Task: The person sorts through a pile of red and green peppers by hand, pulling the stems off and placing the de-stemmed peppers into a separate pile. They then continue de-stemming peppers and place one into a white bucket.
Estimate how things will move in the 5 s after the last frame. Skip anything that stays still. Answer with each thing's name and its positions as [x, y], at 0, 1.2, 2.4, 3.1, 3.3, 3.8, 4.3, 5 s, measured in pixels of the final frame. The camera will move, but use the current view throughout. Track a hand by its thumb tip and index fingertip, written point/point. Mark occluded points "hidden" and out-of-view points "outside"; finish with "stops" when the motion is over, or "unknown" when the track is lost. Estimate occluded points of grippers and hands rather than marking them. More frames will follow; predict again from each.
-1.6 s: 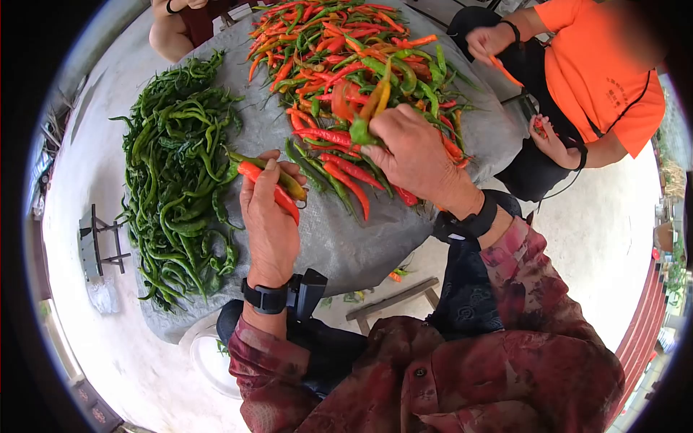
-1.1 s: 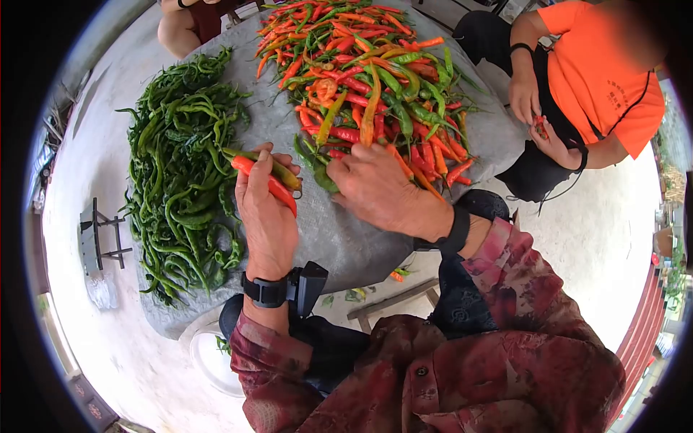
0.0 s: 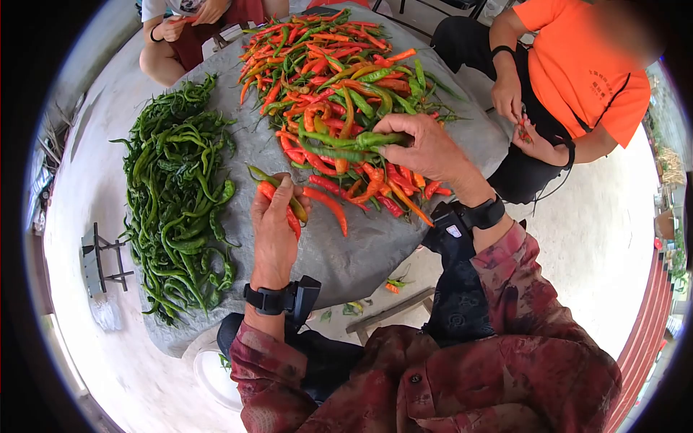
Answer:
small bunch of red and yellow-green peppers: [281, 201] [288, 205] [295, 203] [289, 211] [291, 220] [284, 212] stops
long yellow-orange pepper: [348, 124] [348, 124] [359, 86] [312, 168] [282, 190] [332, 109] [304, 99] [304, 99]
thick dark green pepper: [379, 140] [368, 132] [368, 132] [368, 132] [368, 132] [368, 132] [368, 132] [386, 85]
left hand: [282, 180]/[290, 177] [298, 185]/[298, 182] [307, 189]/[300, 182] [289, 186]/[286, 180] [277, 189]/[280, 181] [292, 187]/[280, 177] [299, 190]/[286, 175] [302, 188]/[292, 174]
right hand: [379, 148]/[375, 141] [326, 189]/[315, 166] [359, 110]/[364, 69] [327, 190]/[336, 172] [311, 210]/[314, 190] [347, 128]/[351, 124] [360, 109]/[368, 102] [395, 79]/[404, 70]

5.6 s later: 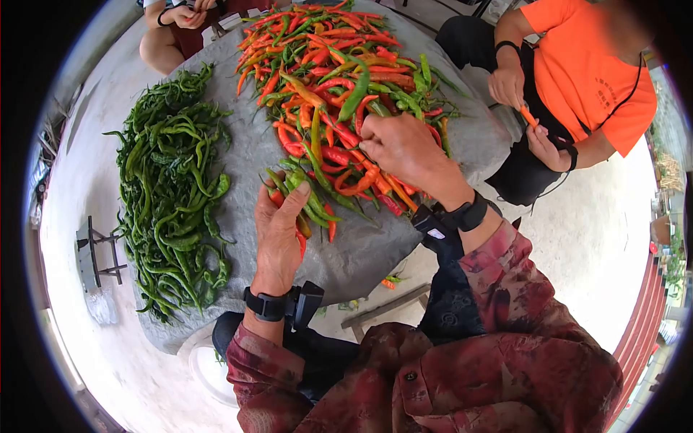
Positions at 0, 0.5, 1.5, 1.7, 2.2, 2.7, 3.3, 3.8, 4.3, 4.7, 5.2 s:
small bunch of red and yellow-green peppers: [289, 210] [293, 211] [302, 212] [300, 213] [299, 212] [300, 212] [302, 214] [304, 212] stops
thick dark green pepper: [354, 95] [330, 136] stops
long light green pepper: hidden [376, 88] [374, 164] [365, 93] [352, 124] [321, 60] [309, 75] stops
yellow pepper: hidden hidden hidden hidden hidden [390, 112] [389, 113] [378, 68] [384, 35] [380, 64] [380, 64]
straight orange-red pepper: hidden hidden hidden hidden hidden hidden [383, 119] [396, 102] [384, 80] [380, 107] [380, 107]
long red pepper: hidden hidden hidden hidden hidden hidden hidden hidden hidden [350, 127] [378, 91]
left hand: [303, 184]/[296, 171] [306, 187]/[300, 175] [318, 188]/[311, 174] [318, 189]/[309, 176] [318, 190]/[306, 172] [320, 189]/[307, 173] [321, 191]/[312, 174] [322, 190]/[312, 174] [323, 191]/[314, 175] [329, 189]/[316, 174] [330, 192]/[316, 174]
right hand: [362, 141]/[368, 130] [387, 107]/[392, 92] [383, 158]/[369, 153] [403, 85]/[387, 73] [370, 139]/[372, 113] [387, 82]/[384, 71] [394, 130]/[388, 102] [397, 120]/[393, 79] [403, 64]/[389, 57] [379, 149]/[384, 141] [401, 101]/[393, 105]

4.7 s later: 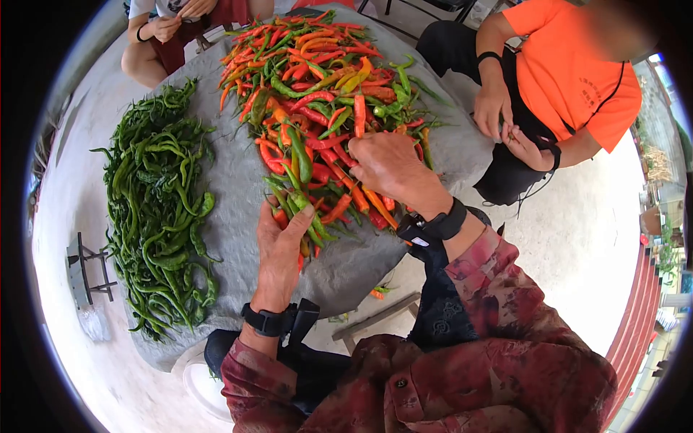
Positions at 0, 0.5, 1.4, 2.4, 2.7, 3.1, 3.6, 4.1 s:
long red pepper: [330, 142] [356, 105] [332, 103] [332, 103] [332, 103] [332, 103] [332, 103] hidden
right hand: [359, 164]/[365, 155] [379, 116]/[370, 120] [346, 179]/[341, 168] [364, 133]/[359, 119] [353, 147]/[351, 131] [359, 224]/[368, 213] [353, 220]/[366, 213] [377, 210]/[379, 187]

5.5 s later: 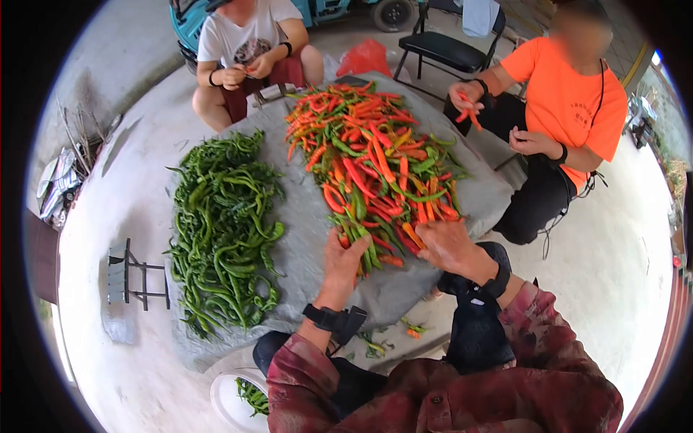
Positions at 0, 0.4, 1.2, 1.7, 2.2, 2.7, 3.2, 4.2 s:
slender red pepper: hidden hidden hidden hidden hidden hidden [440, 256] [440, 242]
right hand: [420, 252]/[429, 240] [419, 257]/[424, 236] [420, 232]/[421, 219] [414, 147]/[414, 133] [436, 236]/[447, 195] [416, 232]/[424, 186] [409, 146]/[414, 116] [437, 224]/[435, 214]

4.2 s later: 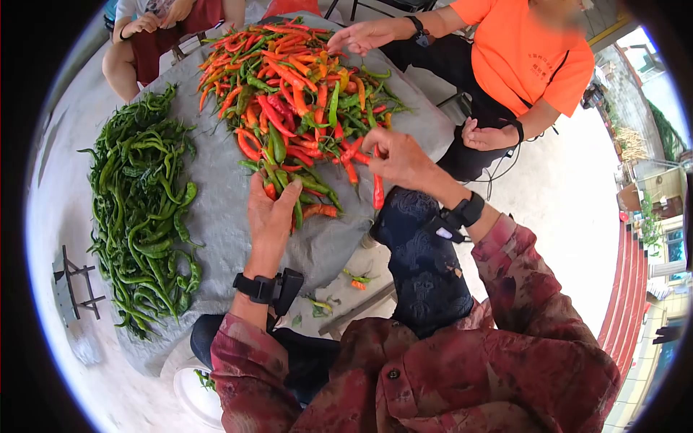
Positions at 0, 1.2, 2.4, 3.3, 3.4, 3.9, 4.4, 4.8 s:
small bunch of red and yellow-green peppers: [278, 197] [254, 195] [259, 196] [268, 203] [268, 202] [272, 206] stops
slender red pepper: [378, 182] [358, 155] [358, 155] [368, 157] [370, 144] [367, 88] stops
curved green pepper: hidden [293, 181] [262, 161] stops
left hand: [296, 181]/[281, 167] [261, 175]/[253, 166] [259, 173]/[251, 153] [268, 183]/[252, 164] [268, 182]/[250, 164] [266, 184]/[249, 167] [268, 184]/[256, 165] [262, 182]/[252, 166]
right hand: [373, 161]/[369, 150] [313, 205]/[319, 175] [354, 96]/[361, 82] [387, 172]/[384, 161] [401, 165]/[396, 155] [383, 129]/[400, 128] [394, 139]/[400, 142] [361, 62]/[365, 72]

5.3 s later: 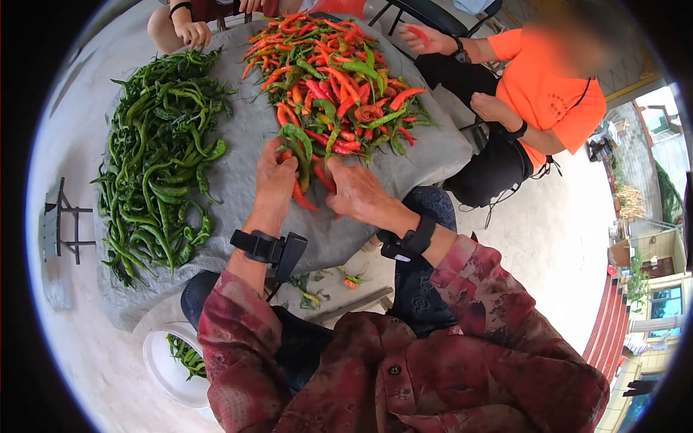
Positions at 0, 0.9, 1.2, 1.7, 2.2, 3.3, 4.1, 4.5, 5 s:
small bunch of red and yellow-green peppers: [297, 179] [278, 173] [284, 176] [298, 176] [297, 171] [301, 174] [310, 187] [305, 164] [271, 118]
curved green pepper: [298, 137] hidden hidden hidden [347, 70] hidden hidden hidden hidden
left hand: [294, 158]/[287, 136] [273, 154]/[264, 134] [280, 153]/[278, 135] [289, 147]/[285, 129] [293, 151]/[291, 134] [302, 156]/[294, 138] [310, 151]/[298, 119] [305, 154]/[295, 117] [271, 118]/[282, 124]
right hand: [335, 193]/[337, 174] [301, 168]/[297, 137] [296, 167]/[289, 131] [298, 164]/[293, 123] [352, 96]/[361, 64] [395, 146]/[396, 133] [303, 141]/[314, 132] [301, 142]/[307, 132] [315, 183]/[313, 172]

